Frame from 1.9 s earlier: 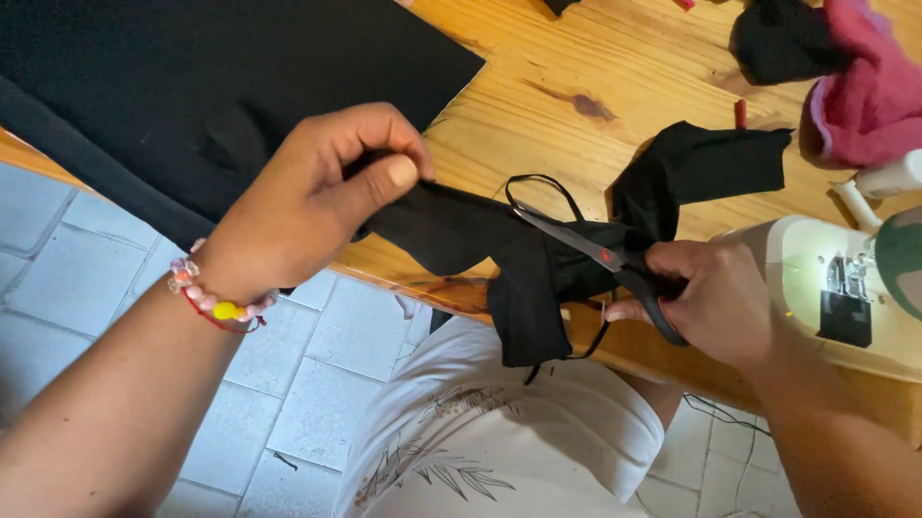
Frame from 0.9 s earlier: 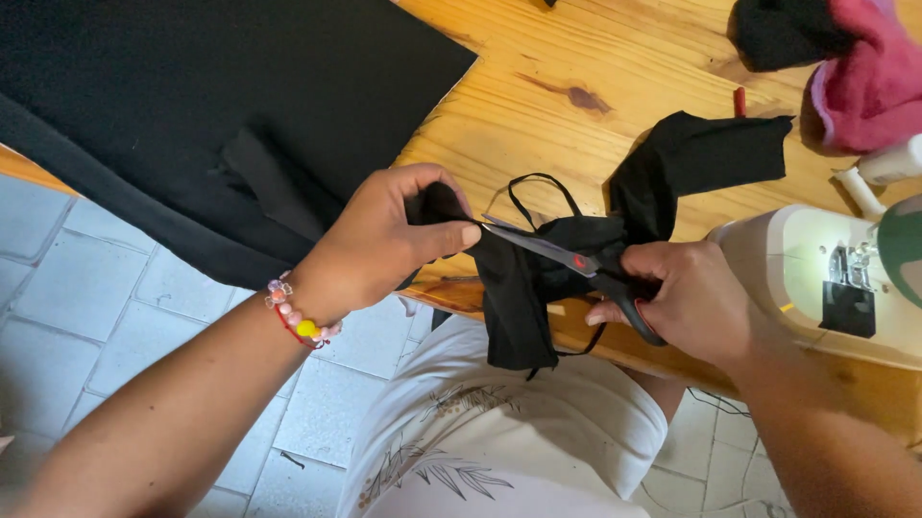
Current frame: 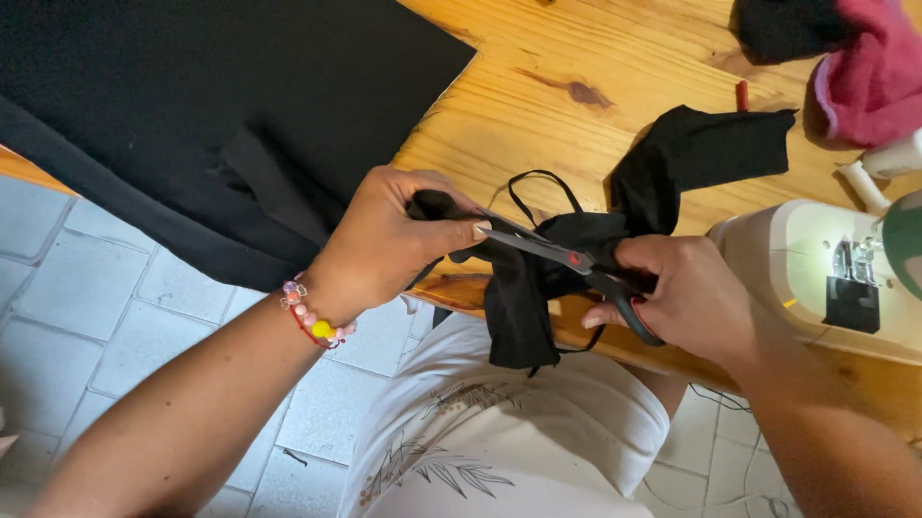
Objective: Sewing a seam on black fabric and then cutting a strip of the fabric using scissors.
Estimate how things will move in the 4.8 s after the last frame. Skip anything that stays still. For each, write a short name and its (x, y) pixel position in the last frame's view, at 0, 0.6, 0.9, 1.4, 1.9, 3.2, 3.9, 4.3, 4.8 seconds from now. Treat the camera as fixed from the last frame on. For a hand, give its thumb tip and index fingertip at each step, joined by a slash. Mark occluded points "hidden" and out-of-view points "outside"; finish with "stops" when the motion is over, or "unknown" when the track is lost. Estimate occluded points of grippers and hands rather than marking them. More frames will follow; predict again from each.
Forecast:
black-handled scissors: (576, 259) (577, 256) (567, 254) (572, 254) (564, 251) (591, 248) (593, 248) (589, 252) (587, 254)
left hand: (488, 230)/(488, 223) (484, 229)/(478, 237) (487, 233)/(488, 235) (479, 228)/(483, 230) (488, 236)/(479, 251) (436, 238)/(441, 237) (430, 199)/(446, 205) (472, 227)/(479, 205) (474, 223)/(477, 218)
right hand: (584, 323)/(634, 297) (585, 314)/(649, 296) (576, 315)/(640, 288) (579, 311)/(647, 291) (573, 308)/(639, 286) (600, 308)/(662, 289) (600, 308)/(671, 287) (598, 314)/(665, 294) (597, 316)/(652, 299)

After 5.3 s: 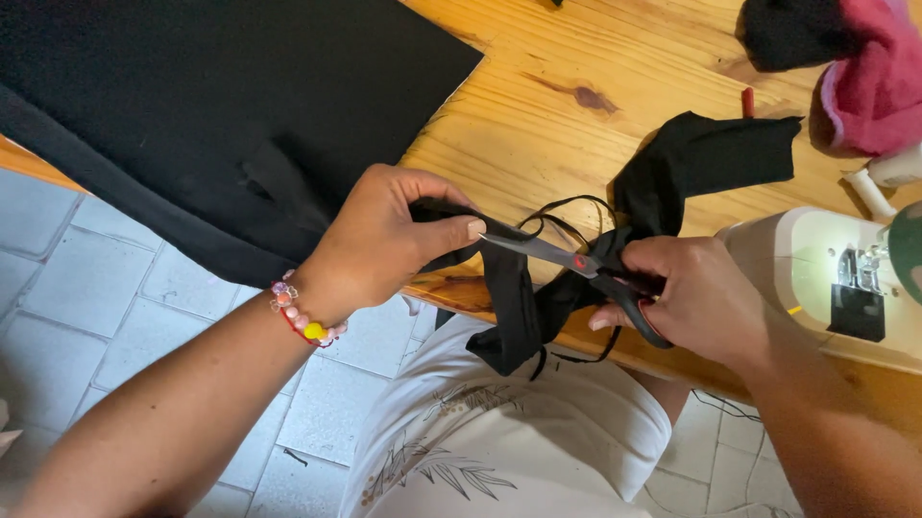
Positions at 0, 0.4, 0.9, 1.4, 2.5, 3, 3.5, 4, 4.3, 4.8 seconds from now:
long black fabric strip: (516, 308) (513, 309) (514, 312) (509, 309) (501, 315) (497, 319) (497, 321) stops
left hand: (483, 226)/(484, 227) (483, 232)/(485, 231) (485, 237)/(487, 239) (485, 231)/(484, 239) (461, 229)/(472, 220) (483, 232)/(482, 218) (481, 228)/(483, 223) (484, 232)/(486, 229) (489, 236)/(496, 230) (492, 234)/(489, 245)
right hand: (593, 324)/(657, 301) (592, 317)/(658, 301) (582, 320)/(651, 292) (590, 319)/(652, 299) (592, 318)/(660, 295) (591, 315)/(663, 294) (584, 317)/(654, 291) (589, 311)/(658, 290) (578, 311)/(652, 285) (581, 283)/(663, 277)

